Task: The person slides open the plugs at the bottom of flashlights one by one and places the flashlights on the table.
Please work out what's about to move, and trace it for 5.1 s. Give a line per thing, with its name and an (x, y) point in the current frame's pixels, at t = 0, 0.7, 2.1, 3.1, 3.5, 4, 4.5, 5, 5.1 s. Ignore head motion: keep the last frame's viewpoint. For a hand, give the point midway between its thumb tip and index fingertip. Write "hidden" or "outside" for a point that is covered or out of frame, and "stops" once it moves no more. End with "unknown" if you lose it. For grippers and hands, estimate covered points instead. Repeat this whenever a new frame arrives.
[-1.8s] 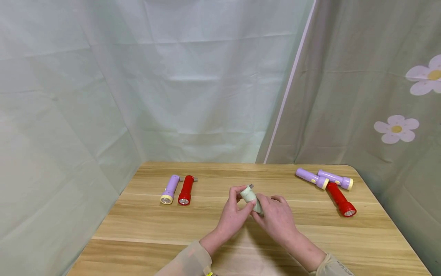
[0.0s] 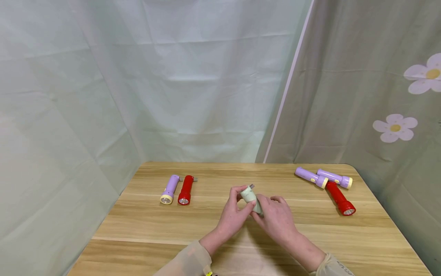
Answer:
pale green flashlight: (253, 200) (253, 201) (253, 200) (249, 195) (240, 193) (230, 192) (214, 190) (208, 188) (208, 188)
left hand: (244, 195) (244, 195) (242, 192) (243, 195) (233, 191) (222, 187) (207, 185) (201, 180) (201, 181)
right hand: (246, 207) (246, 207) (247, 205) (244, 201) (249, 198) (267, 198) (285, 204) (292, 205) (291, 205)

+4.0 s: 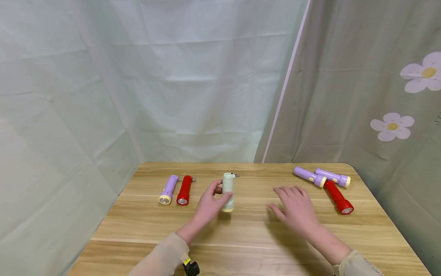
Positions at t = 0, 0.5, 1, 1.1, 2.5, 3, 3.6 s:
pale green flashlight: (228, 192) (213, 189) (207, 188) (206, 188) (204, 189) (203, 189) hidden
left hand: (221, 187) (206, 184) (200, 180) (199, 181) (196, 189) (195, 188) (218, 178)
right hand: (265, 198) (284, 203) (290, 204) (290, 205) (288, 208) (290, 208) (304, 199)

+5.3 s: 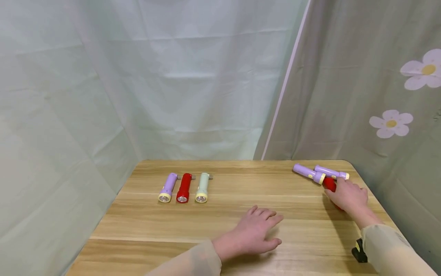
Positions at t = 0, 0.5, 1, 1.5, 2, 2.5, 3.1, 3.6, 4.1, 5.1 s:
red flashlight: (336, 193) (337, 193) (337, 193) (336, 193) (337, 195) (342, 192) (321, 187) (304, 189) (289, 193) (263, 193)
left hand: (276, 229) (284, 235) (285, 235) (284, 235) (284, 234) (278, 228) (268, 214) (258, 205) (251, 196) (246, 183)
right hand: (327, 189) (329, 191) (330, 193) (328, 197) (329, 197) (334, 195) (312, 188) (294, 190) (279, 195) (253, 195)

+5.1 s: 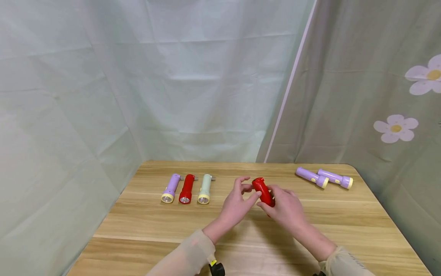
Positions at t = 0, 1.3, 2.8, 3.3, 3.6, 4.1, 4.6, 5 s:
red flashlight: (265, 195) (259, 196) (257, 195) (255, 196) stops
left hand: (248, 185) (245, 185) (243, 187) (243, 188) stops

